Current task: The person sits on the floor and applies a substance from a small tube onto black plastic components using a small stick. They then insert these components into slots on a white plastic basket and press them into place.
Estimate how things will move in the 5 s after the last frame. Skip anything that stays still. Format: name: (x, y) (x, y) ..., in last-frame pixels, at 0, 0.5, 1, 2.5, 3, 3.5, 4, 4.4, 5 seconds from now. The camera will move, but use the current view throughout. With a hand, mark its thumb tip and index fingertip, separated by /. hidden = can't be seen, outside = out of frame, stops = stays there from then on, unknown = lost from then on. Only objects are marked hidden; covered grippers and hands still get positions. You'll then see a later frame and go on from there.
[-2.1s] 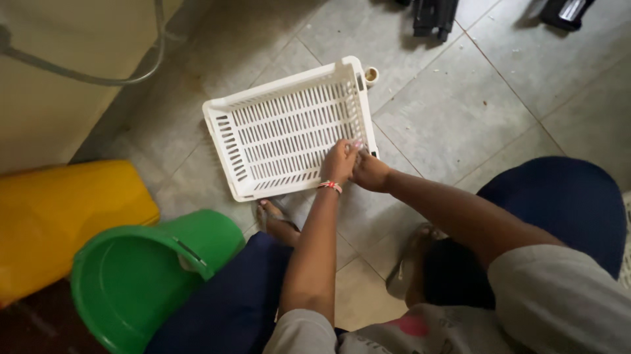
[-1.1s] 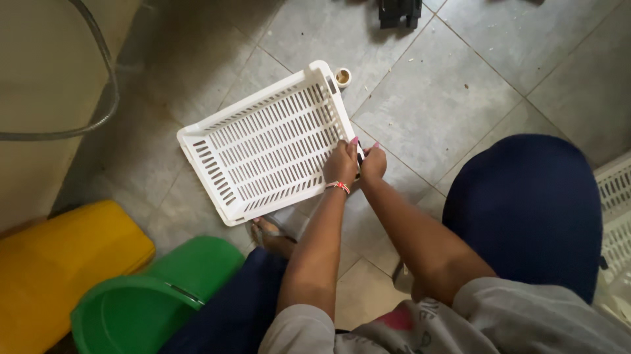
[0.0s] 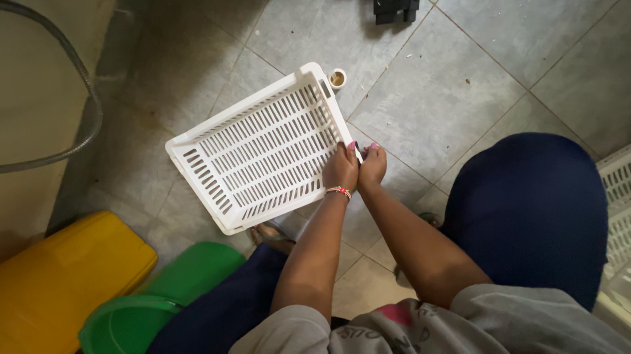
white slotted plastic basket: (261, 149) (268, 151) (263, 150) (263, 209) (252, 171) (249, 179) (202, 169) (199, 141) (230, 132)
black plastic corner leg: (358, 154) (359, 157) (350, 162) (374, 193) (394, 164) (386, 189) (370, 205) (363, 163) (350, 139)
left hand: (352, 144)/(346, 150) (353, 142)/(347, 150) (331, 157)/(328, 154) (351, 233)/(332, 218) (296, 209)/(272, 178) (256, 172)/(238, 140) (310, 170)/(292, 152) (309, 143)/(294, 142) (310, 152)/(283, 110)
right hand: (374, 145)/(365, 150) (372, 144)/(365, 150) (365, 150)/(362, 155) (366, 232)/(363, 166) (380, 207)/(398, 120) (388, 240)/(362, 122) (397, 255)/(322, 165) (386, 200)/(331, 131) (368, 167)/(318, 116)

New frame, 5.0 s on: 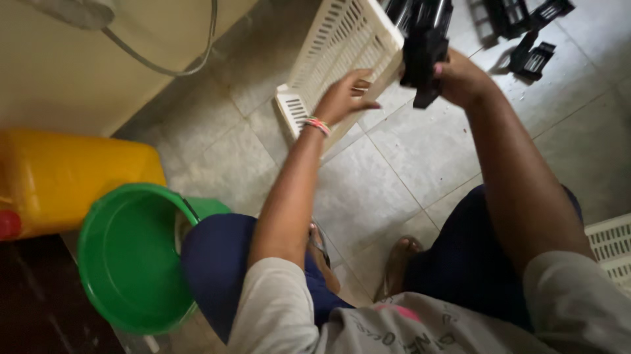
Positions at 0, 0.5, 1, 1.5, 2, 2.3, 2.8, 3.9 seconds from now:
white slotted plastic basket: (340, 61) (331, 68) (337, 67) (339, 45) (337, 64) (327, 71) (327, 54) (341, 104)
black plastic corner leg: (424, 65) (414, 50) (422, 49) (441, 39) (440, 62) (423, 54) (426, 70) (434, 92)
left hand: (377, 107)/(367, 78) (324, 158)/(328, 143) (350, 153)/(344, 134) (352, 81)/(357, 61) (354, 96)/(353, 80) (359, 113)/(352, 84) (344, 84)/(329, 81) (344, 39)/(338, 53)
right hand: (436, 70)/(404, 59) (415, 55)/(398, 32) (421, 55)/(405, 29) (459, 48)/(418, 31) (455, 51)/(420, 56) (456, 46)/(421, 47) (434, 73)/(411, 51) (456, 81)/(405, 83)

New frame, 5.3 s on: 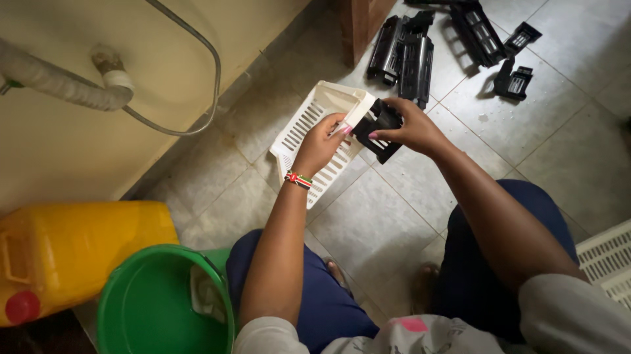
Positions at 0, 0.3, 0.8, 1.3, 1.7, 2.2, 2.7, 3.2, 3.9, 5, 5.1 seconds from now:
white slotted plastic basket: (317, 141) (317, 139) (322, 138) (324, 142) (330, 147) (338, 147) (327, 121) (331, 132) (357, 160) (285, 194) (286, 198)
black plastic corner leg: (380, 130) (381, 130) (381, 129) (385, 123) (390, 121) (401, 122) (422, 123) (426, 123) (426, 125) (355, 215) (353, 224)
left hand: (349, 129)/(353, 120) (351, 128)/(354, 118) (349, 128)/(354, 114) (355, 130)/(354, 106) (359, 129)/(356, 106) (373, 131)/(365, 105) (401, 137)/(392, 98) (411, 143)/(399, 104) (402, 144)/(389, 117) (345, 223)/(340, 210) (344, 233)/(340, 220)
right hand: (373, 138)/(386, 101) (374, 139)/(390, 101) (374, 138)/(387, 100) (375, 132)/(391, 91) (383, 123)/(395, 89) (395, 123)/(394, 90) (423, 119)/(410, 79) (432, 120)/(409, 82) (414, 122)/(403, 97) (357, 214)/(345, 178) (354, 225)/(344, 189)

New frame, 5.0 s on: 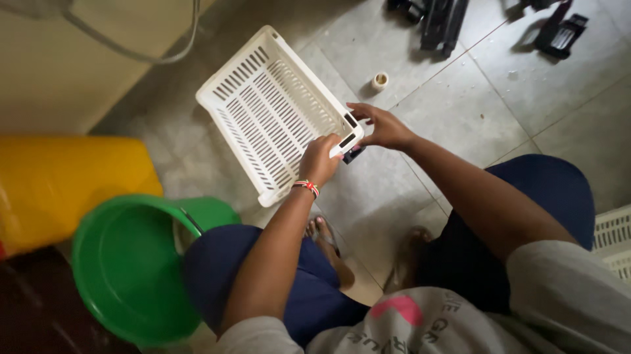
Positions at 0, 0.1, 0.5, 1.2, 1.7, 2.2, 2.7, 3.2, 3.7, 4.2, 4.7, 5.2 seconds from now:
white slotted plastic basket: (276, 116) (277, 120) (278, 123) (282, 123) (280, 116) (287, 124) (279, 121) (278, 119) (277, 120) (269, 117) (268, 113) (276, 113)
black plastic corner leg: (354, 149) (351, 159) (351, 159) (356, 159) (352, 155) (358, 169) (347, 161) (347, 157) hidden hidden hidden hidden
left hand: (341, 157)/(338, 142) (339, 167)/(337, 152) (342, 180)/(339, 169) (342, 129)/(321, 117) (338, 129)/(319, 117) (344, 130)/(324, 118) (343, 138)/(334, 148) (343, 138)/(334, 148) (327, 155)/(326, 159) (328, 155)/(329, 156) (330, 153)/(329, 154) (329, 146)/(327, 148)
right hand: (356, 149)/(349, 104) (352, 160)/(346, 117) (350, 169)/(347, 138) (372, 146)/(366, 151) (371, 146)/(364, 154) (381, 149)/(372, 154) (355, 155)/(340, 167) (354, 157)/(340, 167) (342, 133)/(348, 138) (326, 132)/(344, 128) (327, 131)/(345, 129) (328, 127)/(346, 128)

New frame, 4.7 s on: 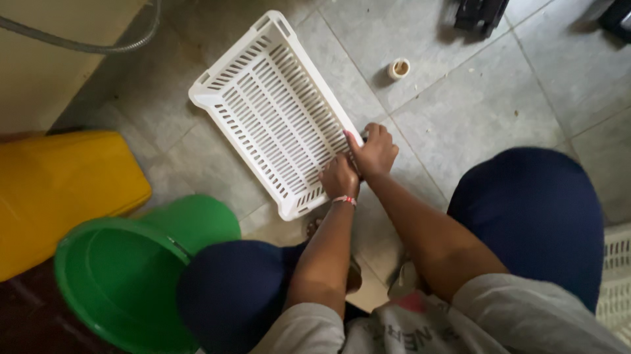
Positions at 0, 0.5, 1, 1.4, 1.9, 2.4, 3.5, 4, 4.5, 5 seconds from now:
white slotted plastic basket: (274, 116) (283, 113) (278, 132) stops
left hand: (350, 159)/(347, 159) (347, 149)/(344, 150) (505, 82)/(499, 62) outside outside outside outside outside outside outside
right hand: (346, 136)/(368, 131) (347, 129)/(367, 128) (524, 61)/(504, 55) outside outside outside outside outside outside outside

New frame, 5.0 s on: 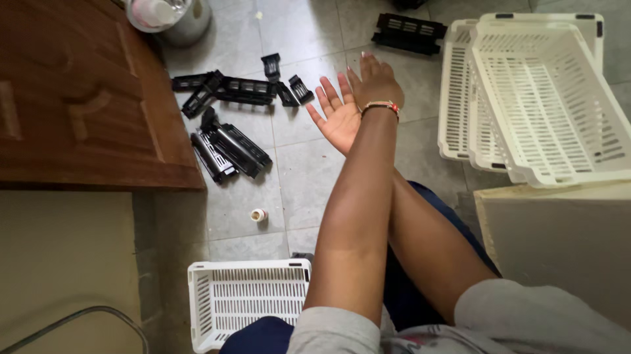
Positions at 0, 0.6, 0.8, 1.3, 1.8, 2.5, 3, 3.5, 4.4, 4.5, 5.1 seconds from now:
white slotted plastic basket: (251, 303) (251, 303) (251, 303) (251, 303) (251, 303) (251, 303) (257, 310) (260, 313) (226, 334) (223, 334) (213, 341)
black plastic corner leg: (303, 257) (303, 257) (303, 257) (303, 257) (303, 257) (303, 257) (303, 257) (303, 257) (257, 284) (252, 285) (243, 287)
left hand: (385, 83)/(381, 58) (360, 79)/(331, 60) (361, 93)/(347, 79) (366, 77)/(359, 68) (266, 110)/(239, 96) (223, 246)/(210, 251) (317, 267)/(302, 272) (312, 289)/(314, 288) (251, 313)/(236, 309) (251, 313)/(239, 311) (243, 319)/(231, 316)
right hand: (362, 88)/(341, 74) (327, 102)/(309, 96) (324, 105)/(305, 97) (332, 97)/(312, 86) (238, 147)/(219, 153) (215, 260)/(217, 274) (303, 251)/(301, 247) (319, 260)/(319, 259) (265, 306)/(235, 280) (255, 307)/(230, 283) (246, 311)/(221, 284)

